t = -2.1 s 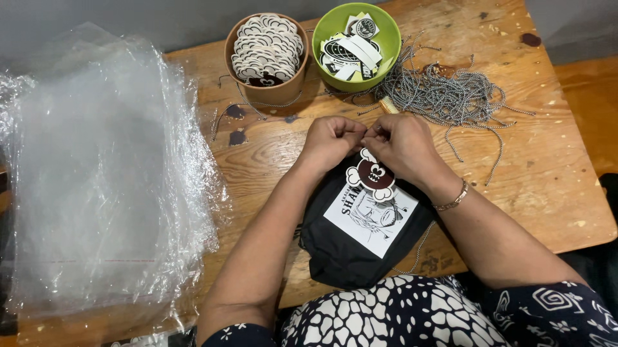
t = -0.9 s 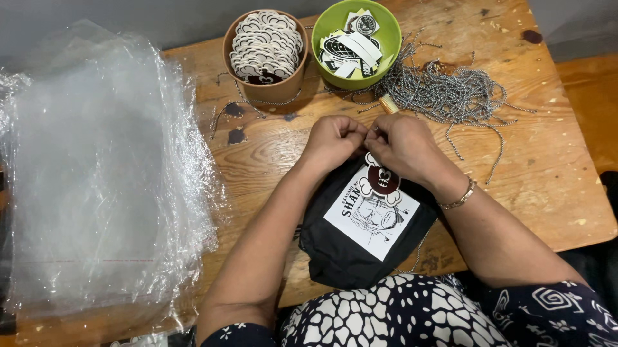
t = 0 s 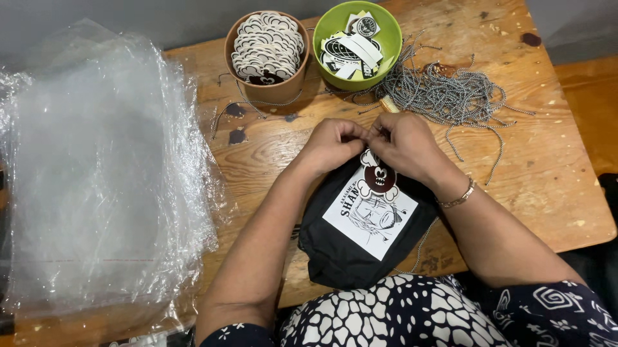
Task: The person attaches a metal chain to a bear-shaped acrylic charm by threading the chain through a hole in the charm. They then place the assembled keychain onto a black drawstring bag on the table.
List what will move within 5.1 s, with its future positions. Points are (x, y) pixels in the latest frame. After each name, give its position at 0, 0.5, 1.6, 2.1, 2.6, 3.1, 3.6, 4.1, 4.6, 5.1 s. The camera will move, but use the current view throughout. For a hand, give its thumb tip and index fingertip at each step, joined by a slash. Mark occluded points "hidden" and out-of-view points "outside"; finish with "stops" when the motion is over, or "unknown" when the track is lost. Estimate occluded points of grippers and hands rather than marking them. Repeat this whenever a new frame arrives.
skull-and-crossbones charm with chain: (380, 178) (380, 176) (368, 163) (378, 163) (374, 162) (379, 163) (380, 163) (379, 161) (373, 163) (373, 166)
left hand: (363, 144)/(372, 136) (366, 146)/(370, 138) (360, 129)/(360, 127) (353, 129)/(360, 128) (363, 125)/(362, 123) (360, 127)/(366, 122) (360, 131)/(362, 126) (360, 142)/(364, 134) (356, 131)/(360, 123) (362, 128)/(369, 128)
right hand: (371, 141)/(374, 138) (375, 135)/(374, 135) (371, 134)/(370, 128) (368, 131)/(364, 125) (365, 131)/(362, 130) (371, 130)/(367, 136) (372, 128)/(368, 137) (369, 136)/(368, 129) (367, 132)/(364, 130) (365, 130)/(362, 131)

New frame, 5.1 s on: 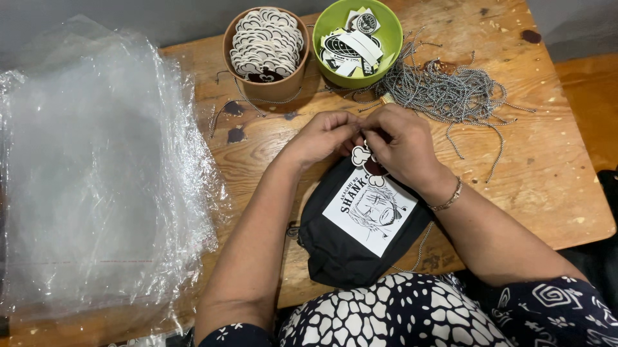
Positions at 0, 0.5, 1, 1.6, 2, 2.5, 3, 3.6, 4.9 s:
left hand: (361, 126)/(368, 127) (359, 123)/(359, 127) (351, 126)/(354, 128) (367, 125)/(364, 116) (359, 120)/(364, 118) (363, 131)/(366, 124) (360, 136)/(361, 131) stops

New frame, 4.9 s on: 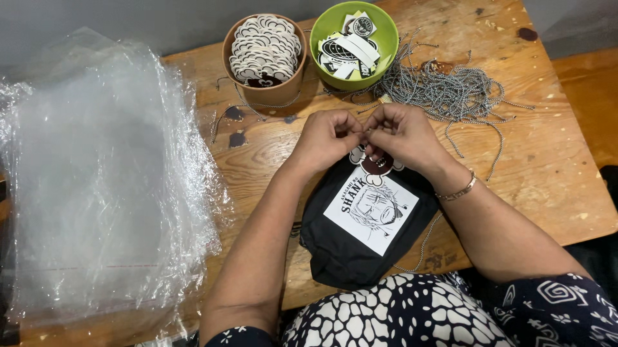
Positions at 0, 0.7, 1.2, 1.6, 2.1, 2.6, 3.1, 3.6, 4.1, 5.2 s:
left hand: (360, 139)/(362, 133) (362, 143)/(360, 138) (359, 146)/(365, 129) (367, 144)/(366, 137) (365, 136)/(363, 134) (358, 136)/(355, 134) (353, 137)/(354, 134) (352, 125)/(354, 128) (365, 127)/(364, 125) (357, 134)/(359, 133)

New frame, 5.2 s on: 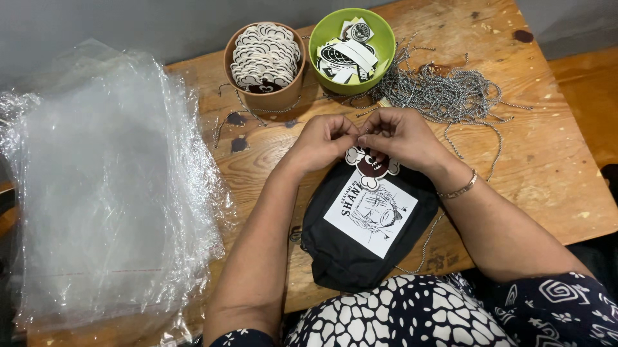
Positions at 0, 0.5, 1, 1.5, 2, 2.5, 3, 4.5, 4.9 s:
skull-and-crossbones charm with chain: (373, 163) (372, 164) (368, 169) (367, 167) (366, 171) (368, 173) (362, 173) (371, 168) (366, 155)
left hand: (357, 138)/(359, 136) (358, 146)/(361, 132) (359, 138)/(369, 133) (358, 134)/(361, 135) (354, 132)/(352, 137) (356, 136)/(352, 141) (354, 137)/(351, 141) (365, 164)/(363, 149) (356, 146)/(362, 133)
right hand: (360, 141)/(363, 133) (364, 144)/(365, 136) (368, 142)/(364, 139) (367, 139)/(365, 134) (370, 168)/(368, 166) (373, 172)/(372, 171) (364, 177)/(364, 173) (366, 139)/(371, 131) (362, 142)/(368, 132)

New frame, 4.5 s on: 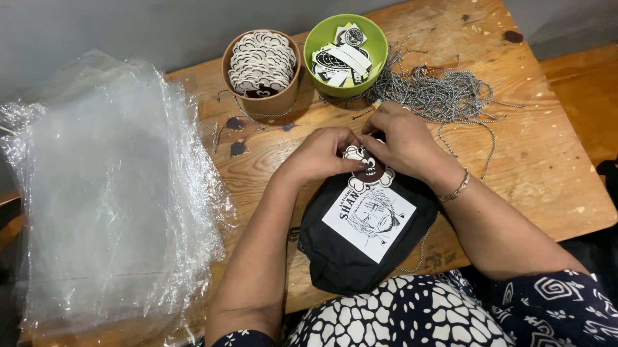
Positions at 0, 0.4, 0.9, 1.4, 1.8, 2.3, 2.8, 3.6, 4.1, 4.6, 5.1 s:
black pouch with white Shanks print: (367, 222) (364, 214) (358, 199) (351, 196) (352, 195) (350, 187) (335, 182) (337, 189) (338, 189) (339, 190) (344, 192)
skull-and-crossbones charm with chain: (368, 169) (363, 155) (362, 142) (367, 147) (367, 145) (371, 135) (370, 153) (374, 164) (377, 166) (383, 170) (387, 173)
left hand: (362, 165)/(360, 150) (352, 147)/(358, 135) (338, 144)/(337, 135) (349, 153)/(336, 142) (345, 150)/(342, 141) (330, 154)/(328, 140) (331, 144)/(331, 133) (351, 146)/(342, 144) (351, 145)/(342, 143) (352, 151)/(345, 142) (346, 149)/(346, 140)
right hand: (362, 140)/(367, 133) (359, 144)/(364, 133) (367, 125)/(372, 120) (363, 129)/(366, 122) (356, 146)/(359, 130) (357, 129)/(365, 117) (353, 140)/(360, 125) (352, 143)/(355, 136) (355, 141)/(363, 139) (356, 141)/(359, 142) (356, 145)/(357, 144)

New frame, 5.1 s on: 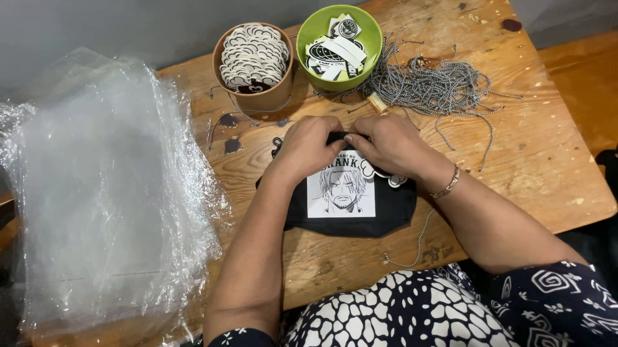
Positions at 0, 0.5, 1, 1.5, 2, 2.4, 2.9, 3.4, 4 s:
black pouch with white Shanks print: (340, 187) (342, 179) (334, 178) (334, 179) (338, 176) (349, 181) (349, 179) (349, 178) (354, 190)
skull-and-crossbones charm with chain: (379, 169) (385, 166) (398, 153) stops
orange toothbrush: (378, 102) (378, 102) (378, 102) (378, 102) (378, 102) (384, 100) (374, 140) (382, 118) (373, 130)
left hand: (341, 143)/(341, 135) (321, 130)/(321, 123) (325, 138)/(329, 112) (332, 137)/(334, 111) (336, 134)/(337, 111) (357, 141)/(357, 115) (330, 110)/(338, 104) (330, 107)/(322, 108) (340, 111)/(339, 121)
right hand: (351, 139)/(353, 138) (361, 132)/(372, 136) (331, 170)/(336, 136) (334, 167)/(337, 139) (375, 124)/(389, 118) (390, 113)/(394, 109) (378, 143)/(380, 137) (373, 119)/(372, 120) (360, 136)/(371, 131)

